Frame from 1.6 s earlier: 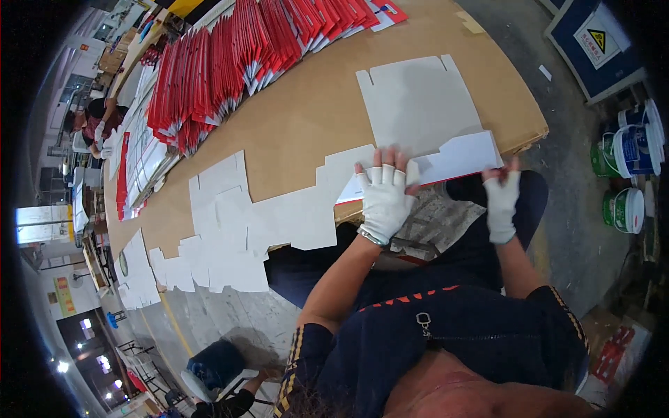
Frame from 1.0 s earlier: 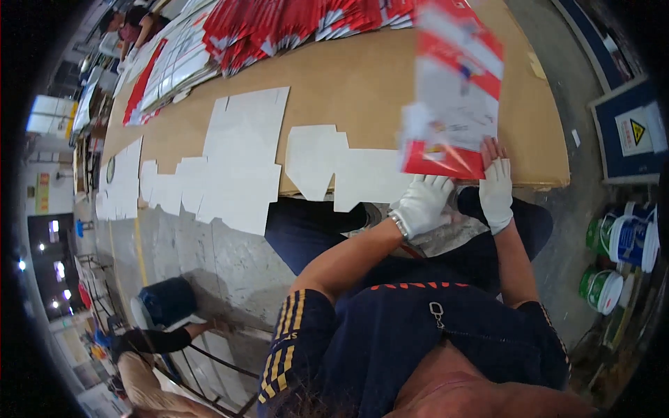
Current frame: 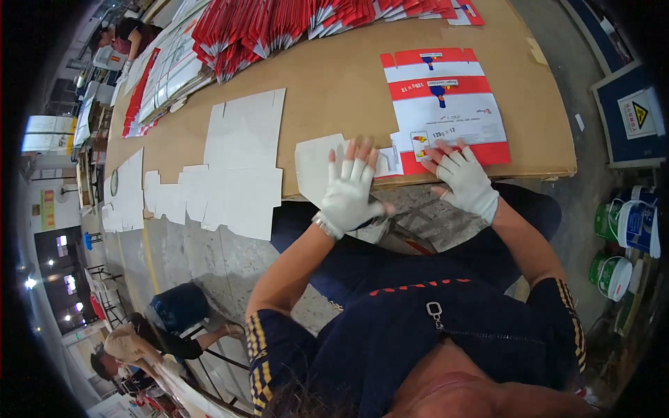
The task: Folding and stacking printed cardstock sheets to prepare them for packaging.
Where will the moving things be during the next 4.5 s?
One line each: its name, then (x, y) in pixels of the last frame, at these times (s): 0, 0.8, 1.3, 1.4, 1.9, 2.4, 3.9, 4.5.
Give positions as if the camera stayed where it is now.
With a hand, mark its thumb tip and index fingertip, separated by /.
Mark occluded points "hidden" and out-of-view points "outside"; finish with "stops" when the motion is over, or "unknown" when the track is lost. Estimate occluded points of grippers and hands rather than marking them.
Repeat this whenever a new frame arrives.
red and white printed carton sheet: (439, 120) (447, 117) (451, 113) (452, 112) (451, 116) (488, 121) (472, 8) (472, 8)
red and white printed carton sheet: (236, 176) (236, 176) (236, 176) (236, 176) (236, 176) (236, 176) (344, 142) (414, 147)
left hand: (386, 200)/(372, 149) (352, 156)/(333, 134) (393, 174)/(391, 138) (395, 174)/(393, 139) (398, 177)/(391, 141) (440, 188)/(428, 148) (343, 229)/(321, 178) (387, 176)/(385, 161)
right hand: (438, 189)/(424, 160) (446, 176)/(427, 157) (439, 180)/(423, 163) (438, 180)/(422, 164) (440, 192)/(422, 172) (455, 215)/(455, 198) (416, 171)/(411, 173) (502, 180)/(515, 154)

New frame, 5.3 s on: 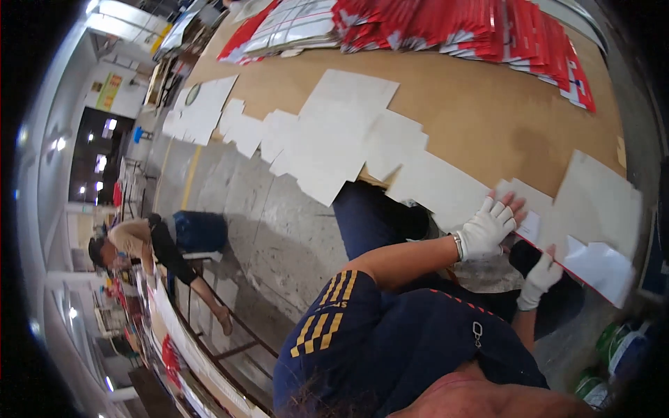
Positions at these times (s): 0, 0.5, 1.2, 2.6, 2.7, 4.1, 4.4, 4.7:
red and white printed carton sheet: (549, 219) (517, 173) (522, 180) (530, 177) (530, 177) (602, 106) (576, 89) (578, 83)
red and white printed carton sheet: (329, 131) (329, 131) (329, 131) (329, 131) (329, 131) (306, 137) (324, 133) (406, 116)
left hand: (511, 255)/(528, 212) (428, 213)/(443, 200) (431, 222)/(445, 175) (463, 203)/(478, 178) (463, 205)/(479, 180) (286, 194)/(284, 196) (300, 195)/(299, 192) (382, 201)/(379, 193)
right hand: (548, 249)/(549, 242) (556, 224)/(557, 200) (502, 237)/(504, 208) (502, 229)/(497, 209) (502, 229)/(495, 210) (615, 120)/(615, 113) (587, 91)/(588, 91) (478, 174)/(468, 148)

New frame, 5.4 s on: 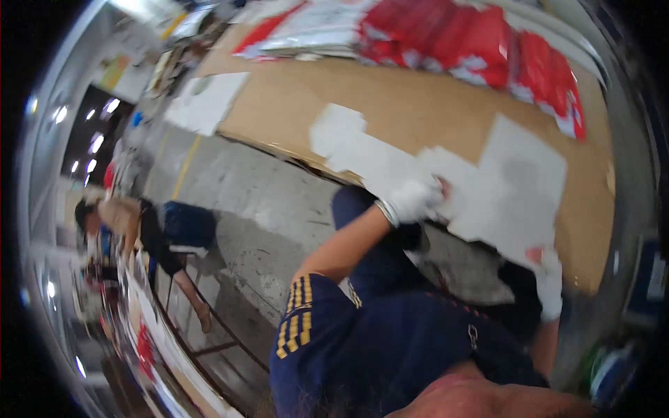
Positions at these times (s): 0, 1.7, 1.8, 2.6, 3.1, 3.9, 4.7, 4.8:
red and white printed carton sheet: (491, 199) (501, 196) (502, 196) (512, 181) (547, 195) (535, 163) (527, 169) (528, 167)
left hand: (434, 210)/(438, 199) (459, 196)/(463, 188) (461, 200)/(466, 192) (496, 210)/(503, 182) (507, 211)/(518, 189) (433, 190)/(440, 187) (454, 203)/(457, 160) (433, 211)/(440, 167)
right hand: (533, 262)/(530, 252) (546, 266)/(559, 244) (547, 264)/(562, 241) (595, 216)/(604, 208) (548, 220)/(549, 214) (559, 218)/(560, 196) (492, 220)/(495, 193) (493, 219)/(495, 191)

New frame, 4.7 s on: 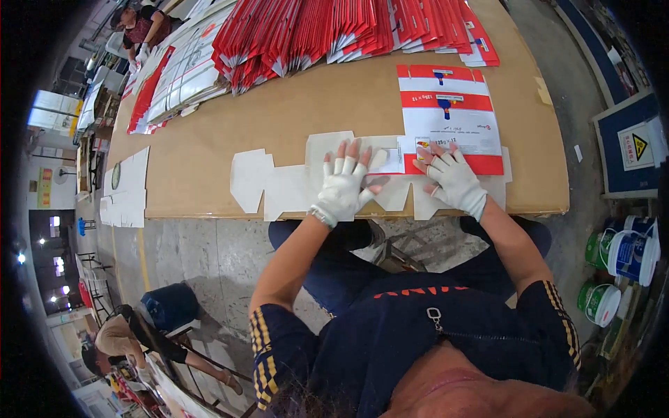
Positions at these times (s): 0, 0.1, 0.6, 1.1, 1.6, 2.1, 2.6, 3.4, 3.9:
red and white printed carton sheet: (441, 131) (441, 129) (444, 129) (449, 121) (447, 123) (448, 122) (446, 124) (510, 136) (523, 66)
red and white printed carton sheet: (402, 192) (402, 192) (402, 192) (402, 192) (402, 192) (402, 192) (402, 192) (402, 192) (431, 154)
left hand: (380, 192)/(365, 149) (362, 210)/(350, 164) (335, 165)/(292, 143) (360, 152)/(351, 123) (392, 173)/(391, 142) (390, 175)/(395, 147) (393, 173)/(392, 147) (475, 208)/(484, 185) (379, 180)/(366, 141)
right hand: (427, 190)/(418, 162) (427, 188)/(418, 160) (428, 187)/(421, 160) (439, 170)/(422, 154) (432, 172)/(419, 159) (429, 177)/(416, 163) (428, 179)/(416, 165) (532, 208)/(543, 183) (551, 93)/(548, 80)

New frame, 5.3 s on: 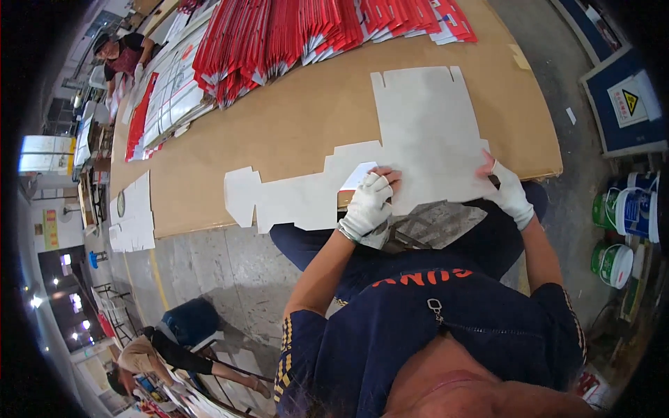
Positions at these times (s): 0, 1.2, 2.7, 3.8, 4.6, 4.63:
red and white printed carton sheet: (402, 162) (412, 141) (427, 138) (434, 131) (454, 142) (454, 143)
left hand: (390, 203)/(399, 187) (438, 213)/(439, 180) (333, 178)/(294, 175) (387, 178)/(386, 154) (408, 163)/(399, 143) (421, 173)/(414, 151)
right hand: (478, 193)/(481, 153) (468, 164)/(457, 143) (428, 198)/(416, 175) (424, 178)/(408, 166) (452, 224)/(456, 210) (455, 222)/(458, 211)

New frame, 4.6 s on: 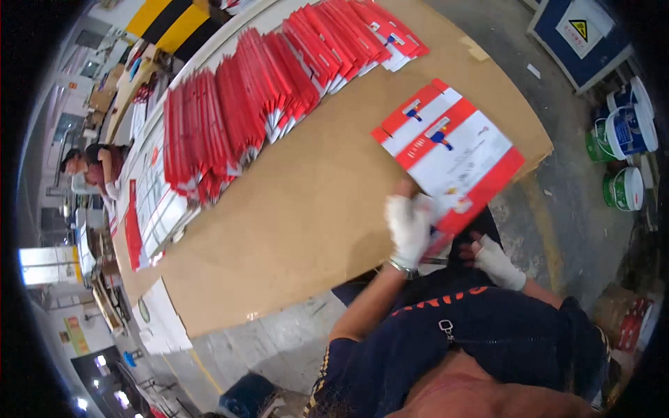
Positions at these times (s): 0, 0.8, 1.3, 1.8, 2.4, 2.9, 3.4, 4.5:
red and white printed carton sheet: (450, 167) (419, 35) (372, 60) (344, 66) (329, 72) hidden hidden hidden
row of folded red cartons: (267, 89) (291, 52) (260, 87) (254, 102) (244, 107) (236, 103) stops
bunch of flat white die-cut sheets: (160, 319) (160, 319) (160, 319) (160, 319) (160, 319) (160, 319) (172, 315) (209, 301)
left hand: (428, 208)/(414, 189) (360, 67)/(344, 51) (354, 55)/(319, 34) (289, 93)/(258, 75) (277, 107)/(247, 94) (210, 310)/(199, 319) (181, 344)/(188, 343) (244, 322)/(245, 323)
right hand: (475, 244)/(474, 231) (450, 47)/(449, 42) (337, 37)/(358, 26) (300, 54)/(318, 35) (292, 68)/(301, 50) (287, 260)/(264, 246) (236, 258)/(219, 248) (309, 236)/(286, 225)

